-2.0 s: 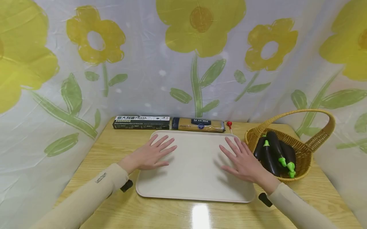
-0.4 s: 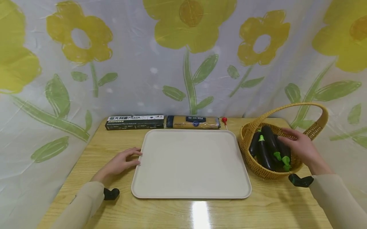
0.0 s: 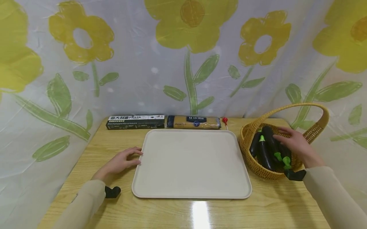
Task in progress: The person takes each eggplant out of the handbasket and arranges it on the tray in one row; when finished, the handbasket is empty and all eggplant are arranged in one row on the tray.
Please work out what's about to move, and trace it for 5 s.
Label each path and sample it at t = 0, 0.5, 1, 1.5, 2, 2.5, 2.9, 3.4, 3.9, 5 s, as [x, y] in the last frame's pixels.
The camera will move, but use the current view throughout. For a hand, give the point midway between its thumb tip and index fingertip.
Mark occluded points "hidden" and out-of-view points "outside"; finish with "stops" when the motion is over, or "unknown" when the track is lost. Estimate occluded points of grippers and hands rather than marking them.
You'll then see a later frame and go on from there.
dark purple eggplant with green stem: [271, 141] [271, 141] [269, 141] [269, 140] [273, 139] [277, 148] [278, 154] [268, 161] [238, 166] [172, 151]
right hand: [268, 130] [265, 130] [260, 133] [258, 134] [261, 133] [269, 140] [272, 147] [262, 154] [232, 160] [166, 147]

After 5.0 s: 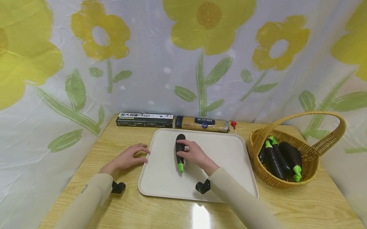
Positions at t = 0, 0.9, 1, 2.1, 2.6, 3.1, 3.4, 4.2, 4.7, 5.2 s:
dark purple eggplant with green stem: [180, 151] [169, 152] stops
right hand: [173, 147] [162, 149] [162, 149] [162, 148] [169, 154] [195, 159] [214, 160] [257, 147] [273, 137] [278, 130]

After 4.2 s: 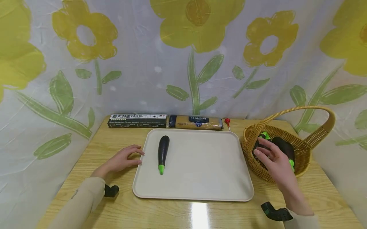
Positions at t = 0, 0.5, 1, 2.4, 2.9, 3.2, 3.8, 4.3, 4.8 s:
dark purple eggplant with green stem: [284, 148] [284, 148] [284, 148] [282, 151] [282, 152] [282, 149] [283, 148] [277, 160] [263, 167]
right hand: [251, 144] [266, 133] [271, 126] [272, 143] [272, 145] [273, 141] [277, 137] [273, 148] [259, 155]

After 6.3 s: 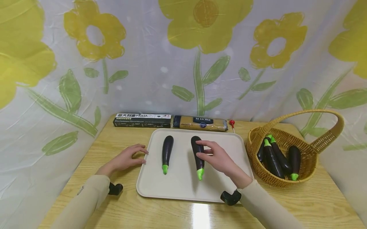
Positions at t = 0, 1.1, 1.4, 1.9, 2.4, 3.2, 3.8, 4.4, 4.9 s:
dark purple eggplant with green stem: [198, 156] [183, 154] [181, 154] [179, 154] stops
right hand: [192, 148] [177, 147] [175, 146] [174, 147] [173, 146] [177, 149] [198, 159] [224, 164] [253, 150]

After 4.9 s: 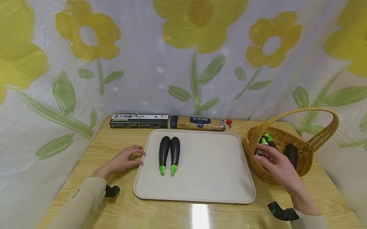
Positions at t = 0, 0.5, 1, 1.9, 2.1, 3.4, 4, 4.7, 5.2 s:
dark purple eggplant with green stem: [273, 146] [273, 146] [273, 146] [273, 146] [273, 146] [279, 155] [284, 150] [286, 158] [277, 167]
right hand: [250, 149] [271, 135] [274, 133] [269, 139] [267, 141] [267, 149] [275, 140] [280, 149] [271, 158]

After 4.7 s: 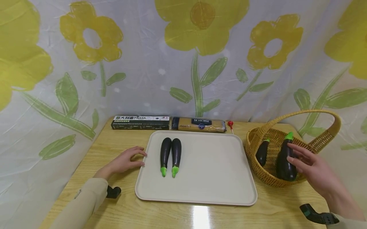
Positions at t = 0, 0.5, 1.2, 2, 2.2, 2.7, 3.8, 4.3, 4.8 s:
dark purple eggplant with green stem: [288, 159] [279, 168] [246, 167] [204, 158] [197, 157] [188, 157] [187, 158] stops
right hand: [281, 151] [273, 159] [240, 159] [196, 153] [189, 152] [181, 151] [182, 156] stops

